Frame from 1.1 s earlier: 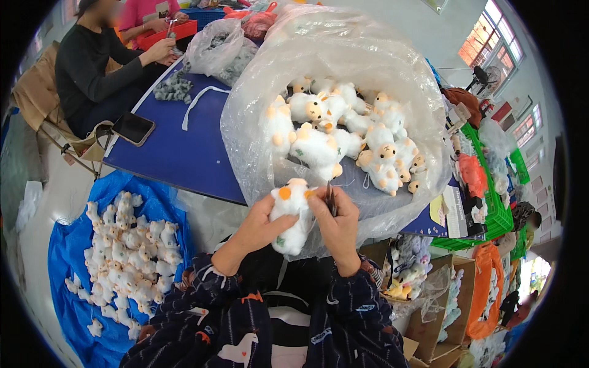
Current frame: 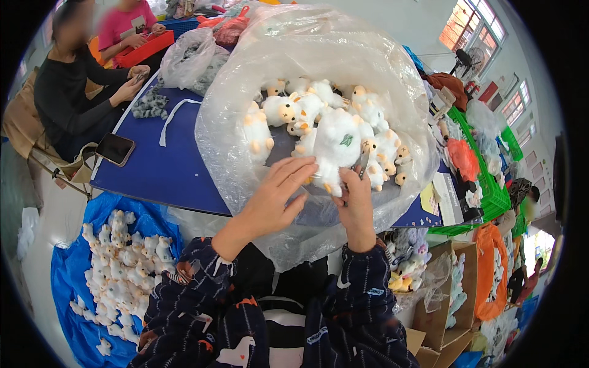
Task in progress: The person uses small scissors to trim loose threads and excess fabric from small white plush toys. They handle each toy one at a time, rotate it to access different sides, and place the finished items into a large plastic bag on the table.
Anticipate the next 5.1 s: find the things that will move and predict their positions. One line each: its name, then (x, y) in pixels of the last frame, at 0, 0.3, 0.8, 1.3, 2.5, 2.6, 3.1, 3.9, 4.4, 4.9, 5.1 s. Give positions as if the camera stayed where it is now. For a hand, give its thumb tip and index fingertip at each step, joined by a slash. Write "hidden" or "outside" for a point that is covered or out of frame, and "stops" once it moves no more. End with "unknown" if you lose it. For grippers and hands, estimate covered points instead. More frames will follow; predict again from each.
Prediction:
small metal thread scissors: (363, 163) (330, 201) (332, 201) (352, 180) (329, 181) (330, 187) (326, 200) (332, 206) (323, 217) (318, 168) (341, 170)
white plush lamb: (335, 147) (295, 181) (293, 185) (303, 185) (299, 177) (298, 175) (305, 170) (287, 189) (134, 196) hidden hidden
white plush lamb: (256, 134) (256, 134) (256, 134) (256, 134) (256, 134) (256, 134) (256, 134) (256, 134) (256, 134) (283, 148) (292, 162)
left hand: (305, 198)/(316, 170) (296, 213)/(295, 188) (282, 205)/(280, 192) (290, 211)/(287, 171) (297, 185)/(293, 162) (295, 180)/(289, 157) (296, 197)/(292, 157) (285, 193)/(277, 168) (134, 211)/(153, 170) (294, 214)/(290, 191) (290, 206)/(277, 172)
right hand: (343, 167)/(342, 168) (314, 200)/(310, 206) (311, 200)/(313, 192) (333, 180)/(330, 184) (308, 180)/(315, 167) (310, 185)/(317, 170) (316, 191)/(323, 181) (308, 211)/(310, 208) (297, 209)/(301, 197) (304, 162)/(308, 160) (319, 178)/(317, 178)

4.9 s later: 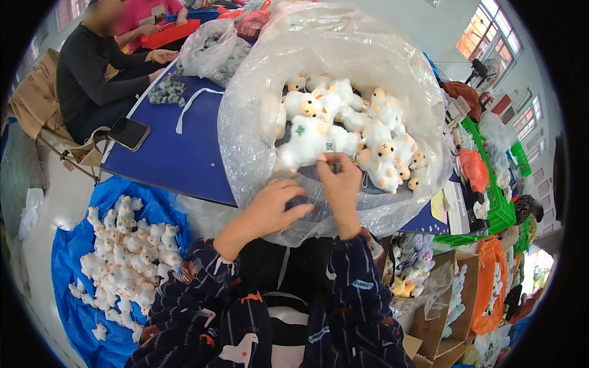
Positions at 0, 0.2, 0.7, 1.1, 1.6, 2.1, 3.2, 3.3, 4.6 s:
small metal thread scissors: (335, 167) (359, 170) (351, 200) (349, 170) (343, 198) (345, 192) (336, 204) (337, 204) (337, 231)
white plush lamb: (303, 144) (314, 158) (312, 193) (312, 183) (310, 180) (307, 180) (313, 186) (313, 186) (308, 202)
left hand: (310, 210)/(307, 187) (306, 202)/(295, 167) (313, 213)/(309, 184) (310, 199)/(306, 172) (305, 197)/(301, 172) (302, 200)/(299, 172) (307, 207)/(302, 172) (308, 206)/(302, 171) (309, 218)/(298, 179)
right hand: (322, 159)/(326, 158) (336, 176)/(335, 176) (333, 194)/(333, 188) (332, 169)/(326, 171) (324, 192)/(328, 184) (323, 193)/(323, 197) (335, 211)/(330, 197) (338, 211)/(332, 197) (311, 227)/(329, 201)

